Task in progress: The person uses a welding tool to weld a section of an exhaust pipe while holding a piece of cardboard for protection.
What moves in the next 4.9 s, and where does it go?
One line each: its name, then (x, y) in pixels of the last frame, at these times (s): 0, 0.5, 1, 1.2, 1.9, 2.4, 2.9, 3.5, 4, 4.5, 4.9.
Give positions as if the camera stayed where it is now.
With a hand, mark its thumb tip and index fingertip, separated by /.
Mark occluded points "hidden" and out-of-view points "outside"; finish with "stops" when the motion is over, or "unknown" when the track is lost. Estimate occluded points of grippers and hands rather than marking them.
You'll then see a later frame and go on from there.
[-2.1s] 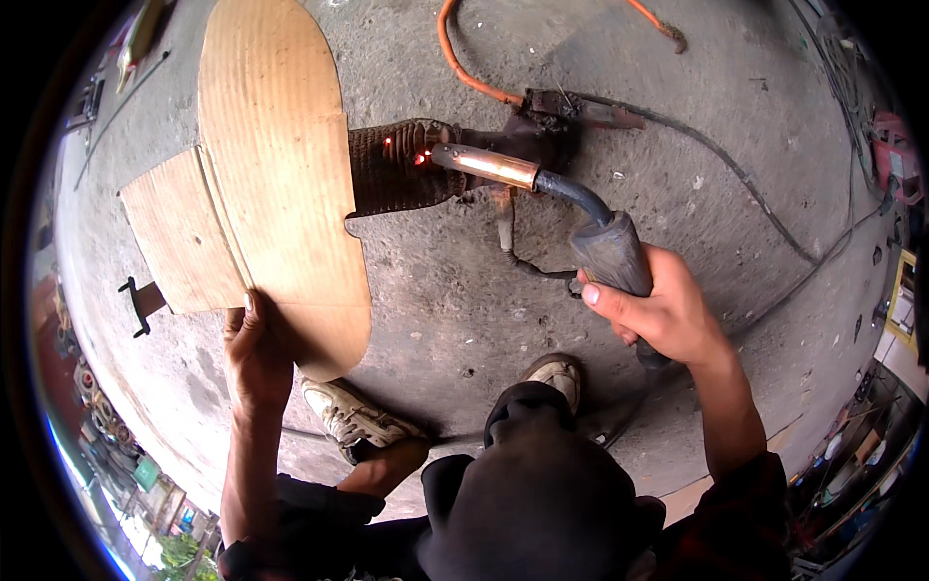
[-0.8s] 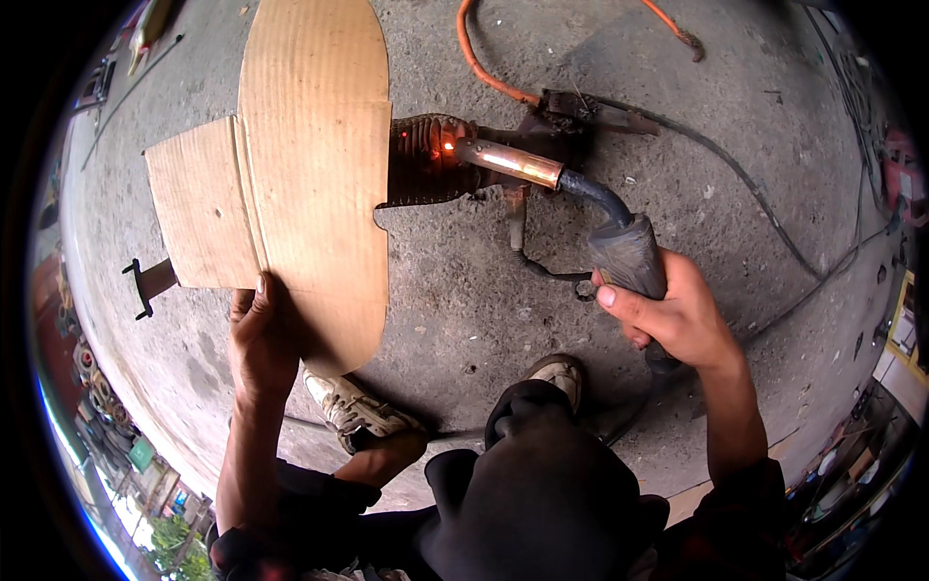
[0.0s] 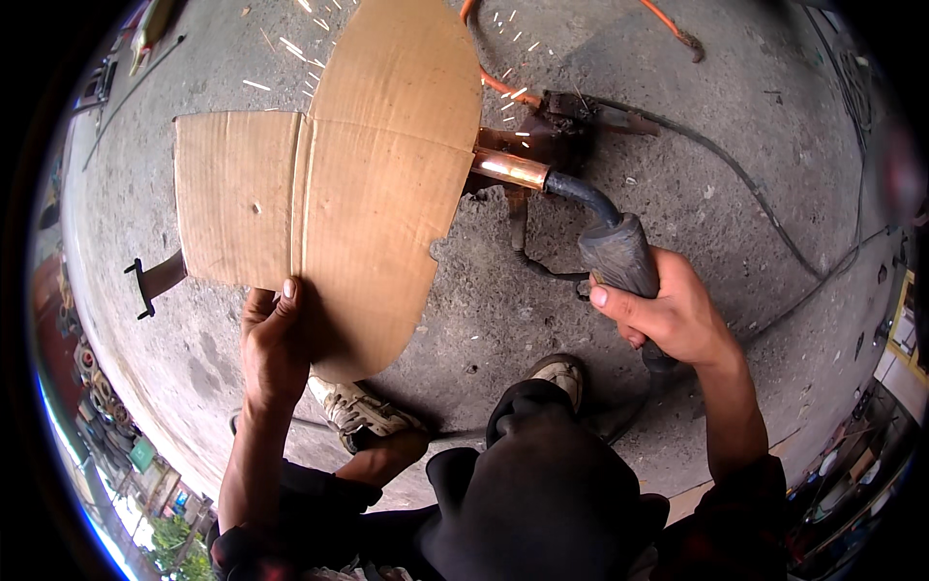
brown cardboard piece: (345, 192) (306, 189) (341, 190) (336, 191) (288, 180) (314, 184) (296, 179) (307, 181) (334, 183) (290, 177) (287, 175)
left hand: (289, 283)/(297, 269) (274, 287)/(281, 262) (287, 287)/(296, 273) (286, 284)/(295, 266) (260, 284)/(271, 260) (271, 288)/(279, 262) (266, 285)/(274, 261) (271, 290)/(278, 263) (282, 282)/(292, 259) (260, 281)/(270, 254) (256, 284)/(264, 254)
right hand: (598, 296)/(616, 301) (600, 292)/(619, 301) (597, 291)/(615, 299) (597, 291)/(614, 296) (606, 281)/(625, 292) (603, 283)/(625, 295) (607, 278)/(623, 291) (603, 283)/(624, 294) stops

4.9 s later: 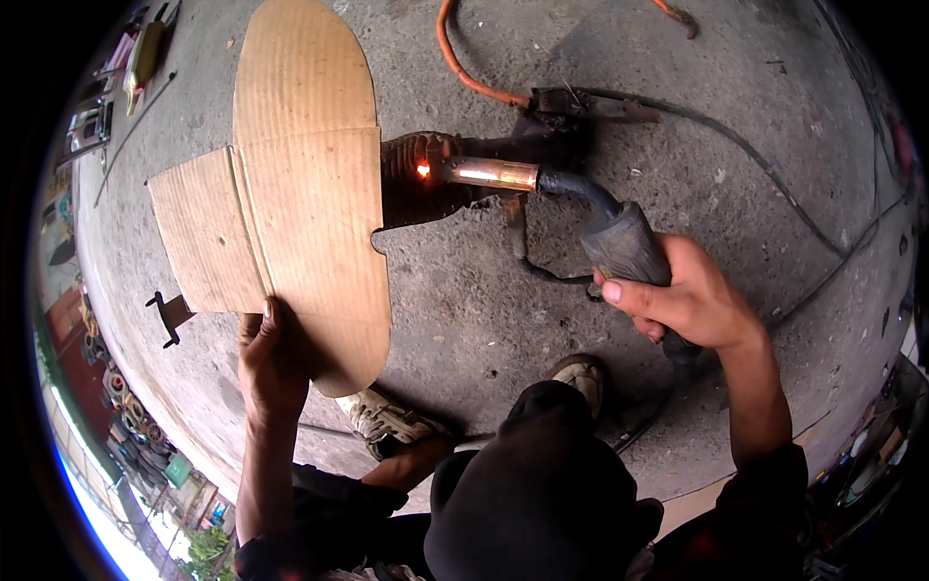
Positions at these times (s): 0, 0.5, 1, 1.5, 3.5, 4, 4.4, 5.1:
brown cardboard piece: (287, 203) (290, 207) (350, 211) (350, 213) (196, 190) (208, 197) (211, 199) (211, 255)
welding torch with copper nozzle: (613, 215) (608, 221) (606, 221) (607, 220) (668, 206) (646, 232) (672, 227) (663, 135)
left hand: (269, 311)/(274, 280) (274, 313)/(278, 286) (302, 314)/(308, 297) (301, 318)/(308, 303) (176, 260)/(176, 234) (181, 265)/(176, 234) (182, 263)/(177, 232) (212, 326)/(218, 298)
right hand: (611, 292)/(619, 295) (606, 294)/(625, 301) (605, 295)/(628, 304) (606, 295)/(622, 300) (641, 262)/(637, 260) (617, 294)/(613, 283) (636, 303)/(635, 289) (678, 245)/(703, 234)

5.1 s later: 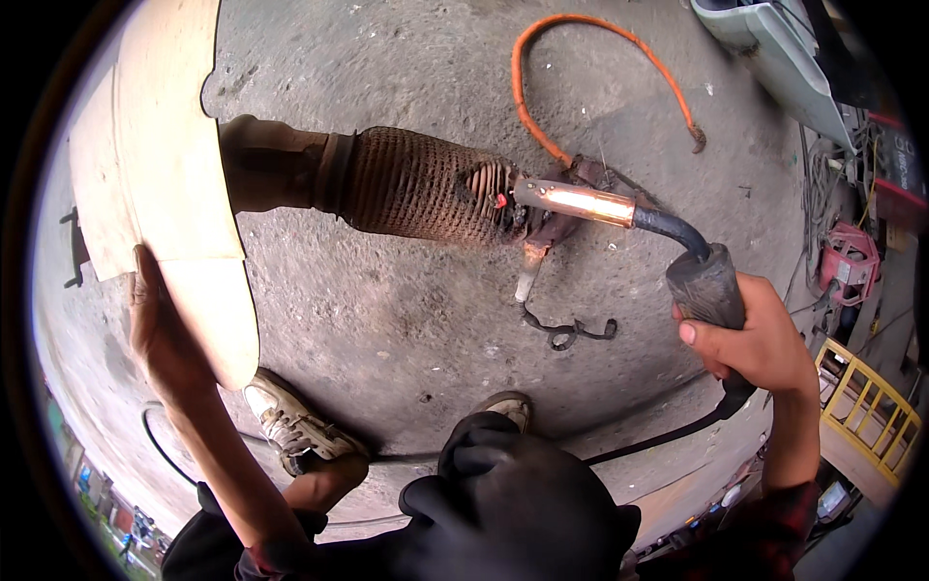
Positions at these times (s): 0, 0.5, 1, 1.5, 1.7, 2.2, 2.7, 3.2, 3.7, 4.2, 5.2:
brown cardboard piece: (160, 182) (220, 201) (380, 215) (336, 211) (281, 196) (229, 199) (187, 212) (265, 210) (388, 227) (349, 219) (354, 218)
welding torch with copper nozzle: (698, 254) (687, 237) (686, 233) (703, 235) (713, 233) (684, 259) (613, 329) (610, 324) stops
left hand: (136, 280)/(149, 242) (177, 302)/(186, 263) (277, 312)/(282, 277) (246, 314)/(256, 269) (204, 306)/(218, 267) (183, 303)/(199, 263) (192, 312)/(205, 269) (220, 308)/(226, 275) (295, 326)/(299, 295) (267, 324)/(272, 287) (278, 314)/(279, 271)
right hand: (687, 333)/(699, 327) (683, 321)/(685, 309) (686, 319)/(696, 312) (693, 320)/(694, 307) (706, 321)/(706, 308) (676, 340)/(671, 324) (616, 360)/(636, 323) (610, 359)/(629, 317) stops

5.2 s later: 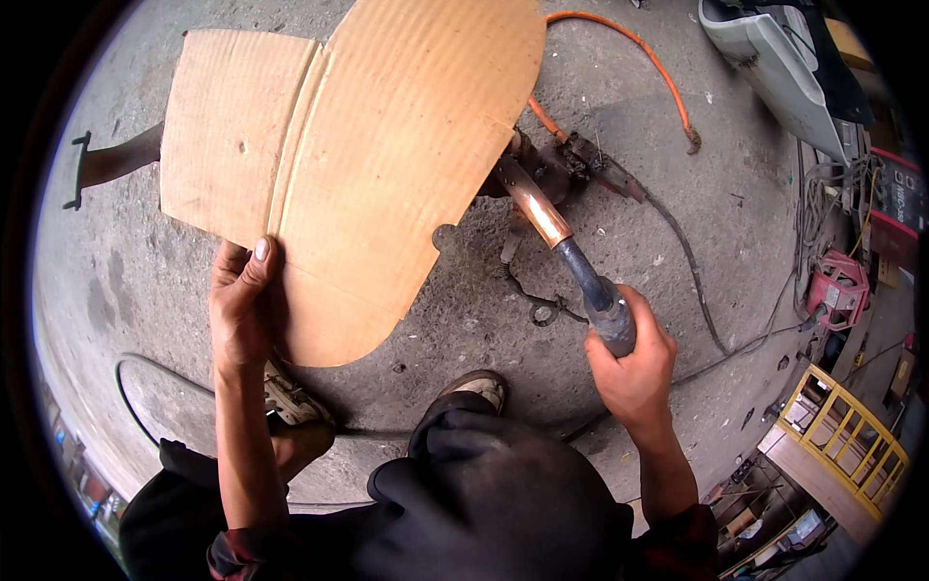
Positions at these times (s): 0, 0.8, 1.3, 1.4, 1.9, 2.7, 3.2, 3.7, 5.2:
brown cardboard piece: (351, 163) (330, 161) (378, 174) (381, 174) (324, 163) (336, 165) (151, 147) (183, 128) (379, 169)
welding torch with copper nozzle: (598, 293) (598, 292) (596, 292) (596, 293) (601, 294) (599, 294) (669, 276) (607, 274) (597, 274)
left hand: (261, 246)/(269, 207) (247, 245)/(256, 210) (279, 248)/(287, 217) (280, 248)/(289, 216) (245, 240)/(255, 208) (257, 239)/(261, 204) (141, 231)/(162, 197) (167, 216)/(193, 187) (296, 238)/(300, 210)
right hand: (593, 333)/(614, 289) (595, 333)/(616, 288) (591, 332)/(615, 288) (589, 334)/(613, 288) (595, 331)/(616, 286) (592, 332)/(613, 288) (647, 313)/(656, 288) (588, 313)/(593, 292) (571, 317)/(574, 302)

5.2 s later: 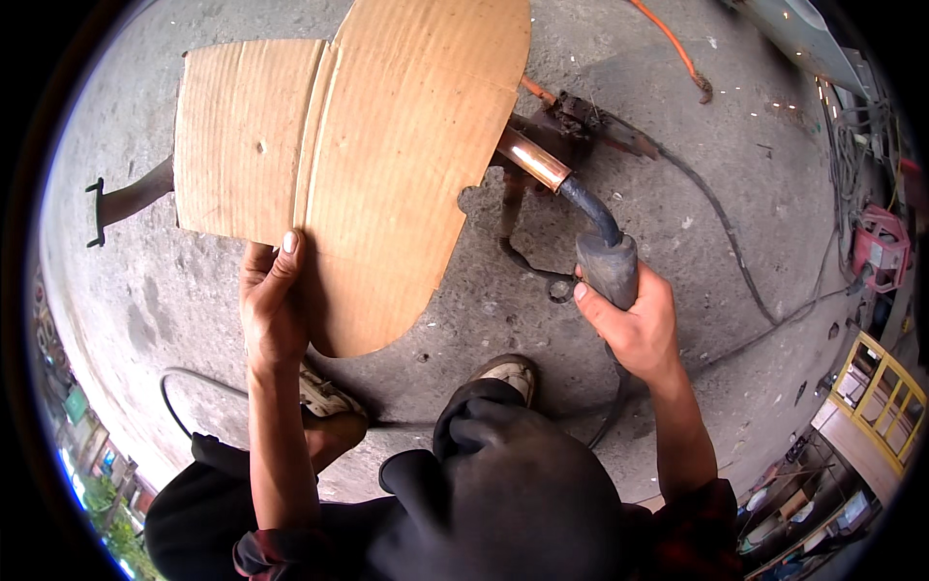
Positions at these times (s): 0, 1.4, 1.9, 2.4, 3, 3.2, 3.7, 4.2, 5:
brown cardboard piece: (363, 163) (355, 161) (332, 157) (290, 154) (263, 159) (178, 155) (121, 122) (212, 36) (226, 39)
welding torch with copper nozzle: (607, 240) (606, 242) (606, 243) (607, 244) (625, 238) (652, 231) (698, 296) (694, 295) (655, 239)
left hand: (291, 238)/(294, 213) (284, 237)/(291, 211) (269, 237)/(278, 212) (239, 239)/(249, 219) (222, 240)/(235, 210) (172, 243)/(185, 209) (108, 184)/(118, 156) (168, 62)/(175, 57) (175, 63)/(190, 56)
right hand: (582, 290)/(587, 272) (583, 292)/(588, 278) (582, 291)/(588, 276) (583, 292)/(589, 280) (597, 288)/(602, 274) (622, 275)/(627, 262) (686, 327)/(690, 318) (682, 323)/(690, 313) (637, 301)/(636, 276)

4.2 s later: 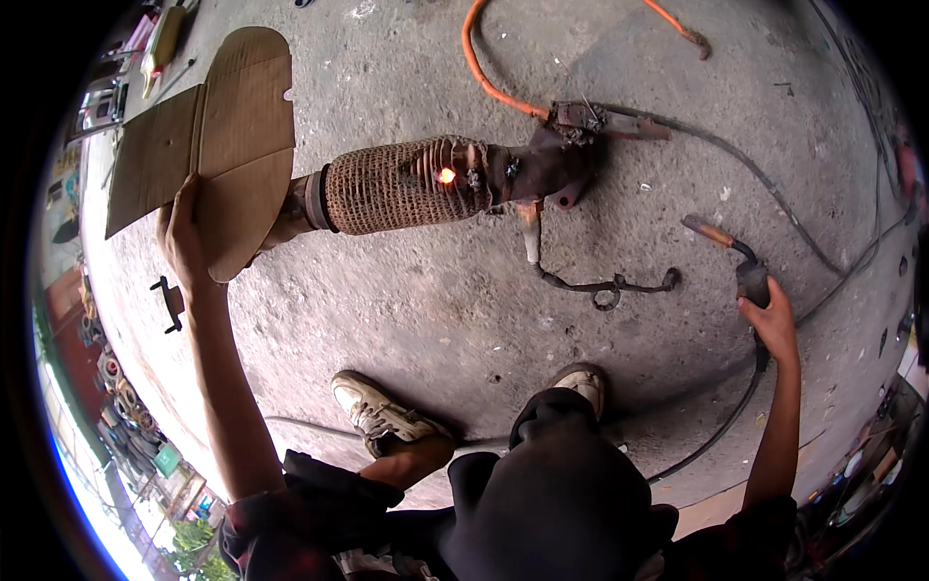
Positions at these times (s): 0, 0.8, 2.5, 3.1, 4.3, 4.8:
brown cardboard piece: (218, 148) (232, 148) (246, 292) (162, 277) (350, 216) (187, 122)
welding torch with copper nozzle: (750, 266) (678, 230) (670, 303) (662, 316) (665, 519) (652, 447)
rusty exhaust pipe with braided flex section: (370, 189) (370, 189) (409, 287) (384, 326) stops
left hand: (187, 182)/(193, 174) (194, 182)/(206, 170) (250, 323)/(262, 297) (153, 297)/(156, 266) unknown
right hand: (743, 299)/(750, 286) (669, 300)/(668, 272) (667, 360)/(669, 337) (668, 388)/(666, 366) (644, 546)/(677, 531) (650, 468)/(679, 453)

